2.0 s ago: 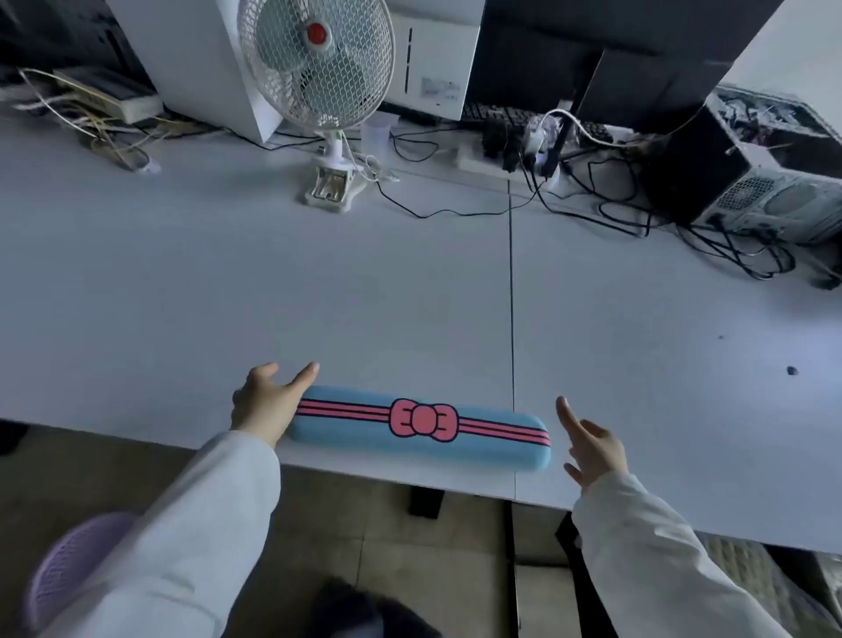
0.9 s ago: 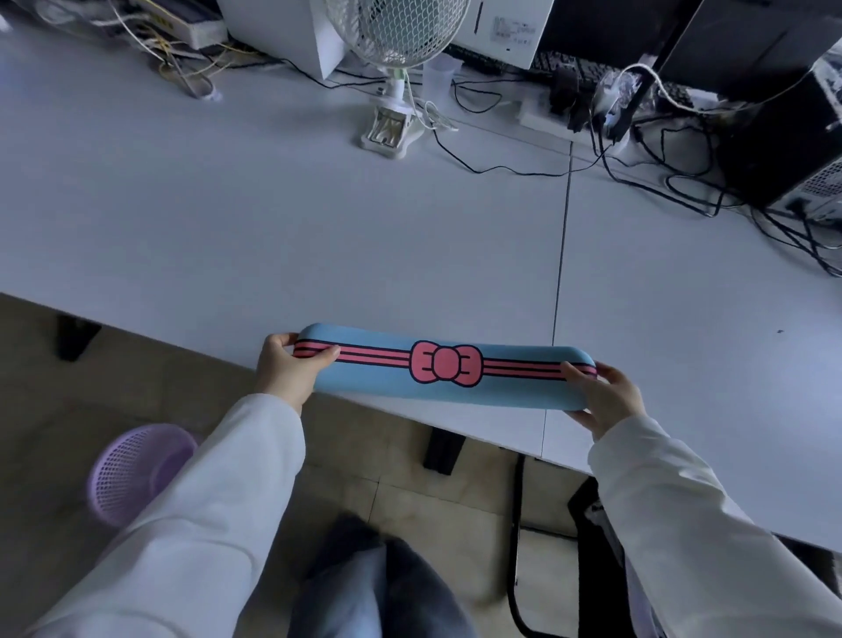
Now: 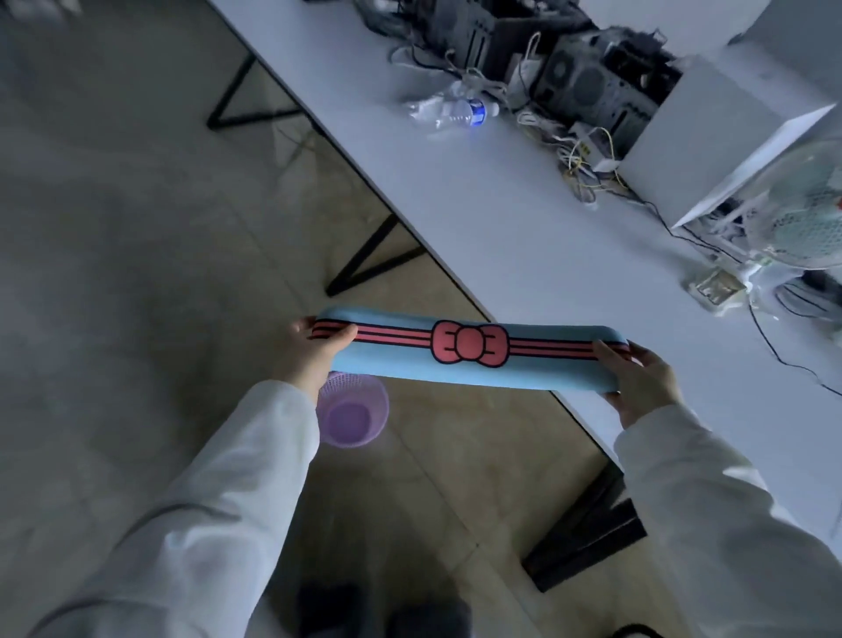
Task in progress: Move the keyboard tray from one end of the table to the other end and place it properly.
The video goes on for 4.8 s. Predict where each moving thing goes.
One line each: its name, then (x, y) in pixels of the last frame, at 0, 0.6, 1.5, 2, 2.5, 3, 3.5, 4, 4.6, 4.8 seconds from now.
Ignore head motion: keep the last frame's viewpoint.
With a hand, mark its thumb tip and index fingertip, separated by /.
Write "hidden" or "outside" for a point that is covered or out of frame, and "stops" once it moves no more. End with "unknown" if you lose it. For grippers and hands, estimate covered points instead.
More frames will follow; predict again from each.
blue keyboard wrist rest with pink bow: (470, 349) (270, 248) (50, 96) (91, 29) outside outside outside outside outside outside
left hand: (361, 323)/(343, 320) (140, 247)/(124, 254) outside outside outside outside outside outside outside outside
right hand: (592, 341)/(606, 336) (377, 211)/(396, 210) (157, 65)/(190, 76) (170, 4)/(191, 16) outside outside outside outside outside outside

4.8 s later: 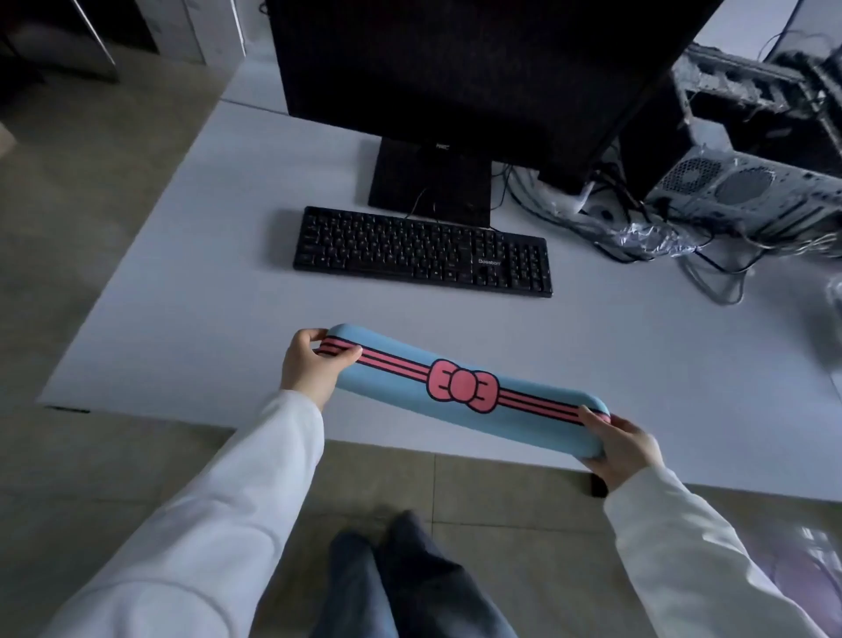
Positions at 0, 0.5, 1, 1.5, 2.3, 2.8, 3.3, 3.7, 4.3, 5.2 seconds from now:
blue keyboard wrist rest with pink bow: (462, 391) (467, 382) (460, 372) (458, 373) (460, 366) (426, 341) stops
left hand: (358, 345)/(328, 331) (395, 313)/(374, 294) (394, 301)/(380, 288) (381, 276)/(364, 270) (382, 317)/(360, 304) (333, 320)/(306, 312) (332, 322)/(308, 318) (383, 320)/(372, 294) (413, 335)/(402, 308) (360, 320)/(337, 292)
right hand: (575, 407)/(577, 410) (568, 434)/(573, 436) (557, 425)/(564, 432) (568, 406)/(589, 438) (547, 404)/(566, 410) (516, 351)/(532, 350) (521, 352)/(535, 348) (492, 333)/(511, 313) (452, 341)/(464, 314) (605, 389)/(630, 374)

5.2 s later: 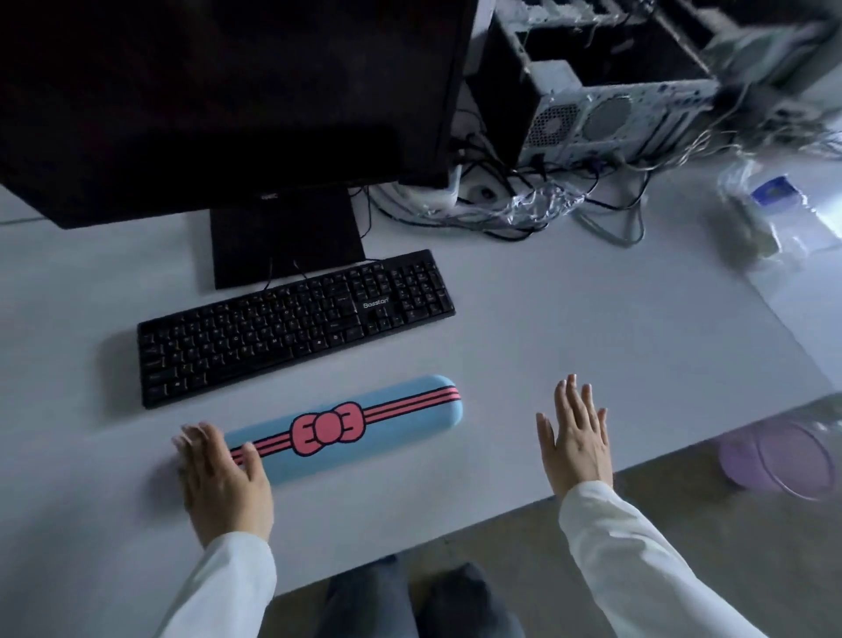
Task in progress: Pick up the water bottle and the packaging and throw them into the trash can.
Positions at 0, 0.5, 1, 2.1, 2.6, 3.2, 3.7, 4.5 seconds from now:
clear water bottle with blue label: (789, 212) (789, 212) (789, 212) (789, 212) (789, 212) outside outside outside
clear plastic packaging wrapper: (750, 216) (750, 216) (750, 216) (750, 216) (750, 216) (813, 222) outside outside
left hand: (242, 447)/(203, 423) (602, 404)/(583, 374) (780, 360)/(763, 355) (802, 226)/(748, 228) (786, 232)/(738, 229) (834, 245)/(810, 244) outside outside
right hand: (539, 407)/(560, 375) (769, 452)/(783, 419) outside outside (818, 233)/(823, 235) outside outside outside

